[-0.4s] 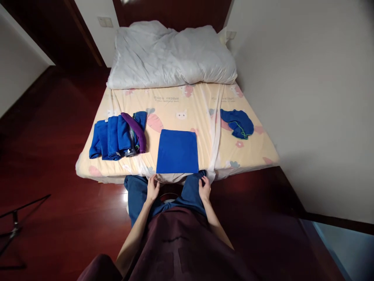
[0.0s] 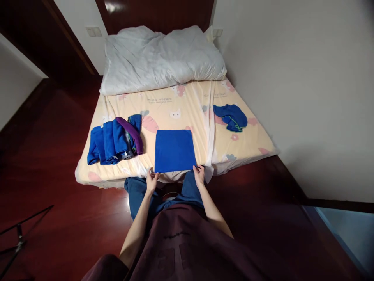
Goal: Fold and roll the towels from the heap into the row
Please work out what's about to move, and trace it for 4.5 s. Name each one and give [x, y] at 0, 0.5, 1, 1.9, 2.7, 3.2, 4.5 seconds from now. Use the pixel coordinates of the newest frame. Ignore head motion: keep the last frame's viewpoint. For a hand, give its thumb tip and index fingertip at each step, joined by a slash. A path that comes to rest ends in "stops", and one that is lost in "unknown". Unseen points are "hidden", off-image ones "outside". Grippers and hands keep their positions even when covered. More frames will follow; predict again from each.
left hand: [157, 172]/[152, 167] [158, 171]/[158, 168] [155, 171]/[158, 166] [156, 165]/[158, 165] [156, 161]/[153, 162] [158, 164]/[157, 159] [155, 171]/[158, 165]
right hand: [194, 166]/[197, 166] [196, 167]/[195, 165] [196, 168]/[194, 165] [196, 165]/[191, 162] [195, 154]/[194, 160] [197, 157]/[197, 155] [196, 167]/[191, 161]

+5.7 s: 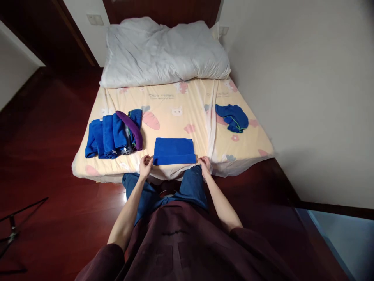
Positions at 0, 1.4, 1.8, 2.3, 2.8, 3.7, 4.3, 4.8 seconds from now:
small royal blue towel: [175, 151] [174, 154] [175, 154] [174, 154] [175, 155] [175, 155] [174, 157] [175, 160]
left hand: [153, 158]/[150, 155] [153, 167]/[158, 160] [154, 165]/[157, 160] [155, 163]/[156, 161] [155, 160]/[153, 158] [161, 165]/[164, 156] [156, 166]/[163, 158] [155, 169]/[161, 161]
right hand: [197, 158]/[199, 158] [196, 164]/[191, 158] [197, 164]/[192, 158] [195, 162]/[193, 159] [194, 158]/[194, 157] [190, 162]/[186, 154] [194, 164]/[187, 156] [195, 166]/[189, 159]

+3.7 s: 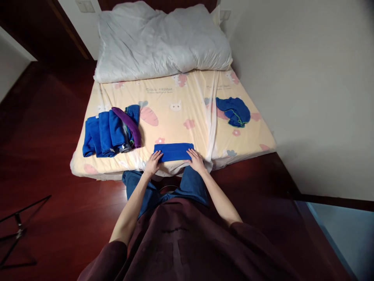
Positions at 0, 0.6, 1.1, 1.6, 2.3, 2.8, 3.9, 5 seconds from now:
small royal blue towel: [174, 152] [174, 154] [174, 158] [174, 154] [173, 150] [174, 151] [172, 149] [145, 127]
left hand: [160, 163]/[163, 153] [155, 164]/[162, 155] [155, 167]/[160, 159] [156, 158]/[154, 153] [154, 149]/[152, 147] [154, 150]/[151, 149] [158, 148]/[157, 154] [143, 119]/[143, 115]
right hand: [190, 159]/[186, 151] [194, 161]/[186, 153] [195, 163]/[189, 156] [193, 156]/[193, 150] [192, 149]/[194, 148] [191, 149]/[194, 149] [189, 151]/[187, 144] unknown

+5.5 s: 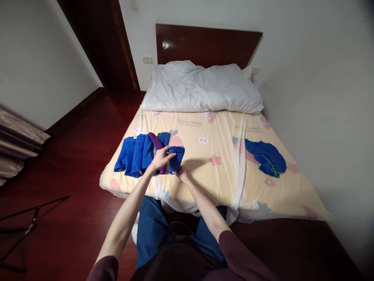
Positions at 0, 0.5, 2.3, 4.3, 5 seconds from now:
small royal blue towel: [176, 158] [176, 155] [138, 150] stops
blue towel with green trim: [268, 157] [268, 157] [268, 157] [269, 160] [214, 191]
left hand: [176, 153]/[175, 150] [173, 178]/[169, 167] [136, 161]/[133, 157] [188, 212]/[188, 207] [197, 224]/[198, 225]

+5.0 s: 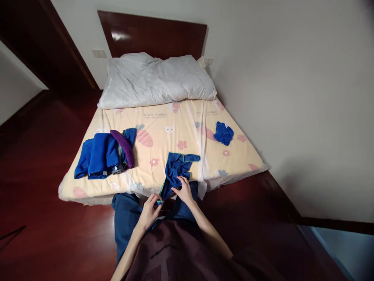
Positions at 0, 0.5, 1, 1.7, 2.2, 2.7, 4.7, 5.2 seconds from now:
blue towel with green trim: [176, 172] [167, 183] [169, 190] [167, 213] [169, 204] [181, 202] [115, 226] [136, 189]
left hand: [161, 202]/[163, 203] [137, 202]/[138, 204] [132, 203]/[132, 203] [155, 212]/[158, 207] [139, 208]/[143, 204] [179, 204]/[183, 200] unknown
right hand: [173, 188]/[175, 179] [195, 173]/[194, 176] [209, 171]/[207, 171] [186, 207]/[182, 203] [187, 195]/[193, 196] [182, 204]/[185, 203] [170, 213]/[168, 214] [221, 157]/[217, 155]

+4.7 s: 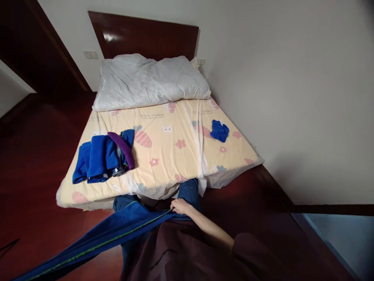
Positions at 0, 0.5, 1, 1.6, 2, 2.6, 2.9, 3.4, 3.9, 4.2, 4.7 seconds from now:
blue towel with green trim: [120, 229] [141, 187] [190, 157] [182, 155] [184, 116] [177, 156] [177, 158] [173, 158] stops
right hand: [174, 211]/[172, 212] [221, 152]/[217, 151] [257, 146]/[255, 144] [232, 118]/[235, 120] [241, 108]/[245, 106] [216, 162]/[216, 164] [215, 165]/[216, 167] [187, 148]/[186, 143] [179, 144]/[180, 139] [195, 137]/[198, 134] [174, 147]/[175, 141]

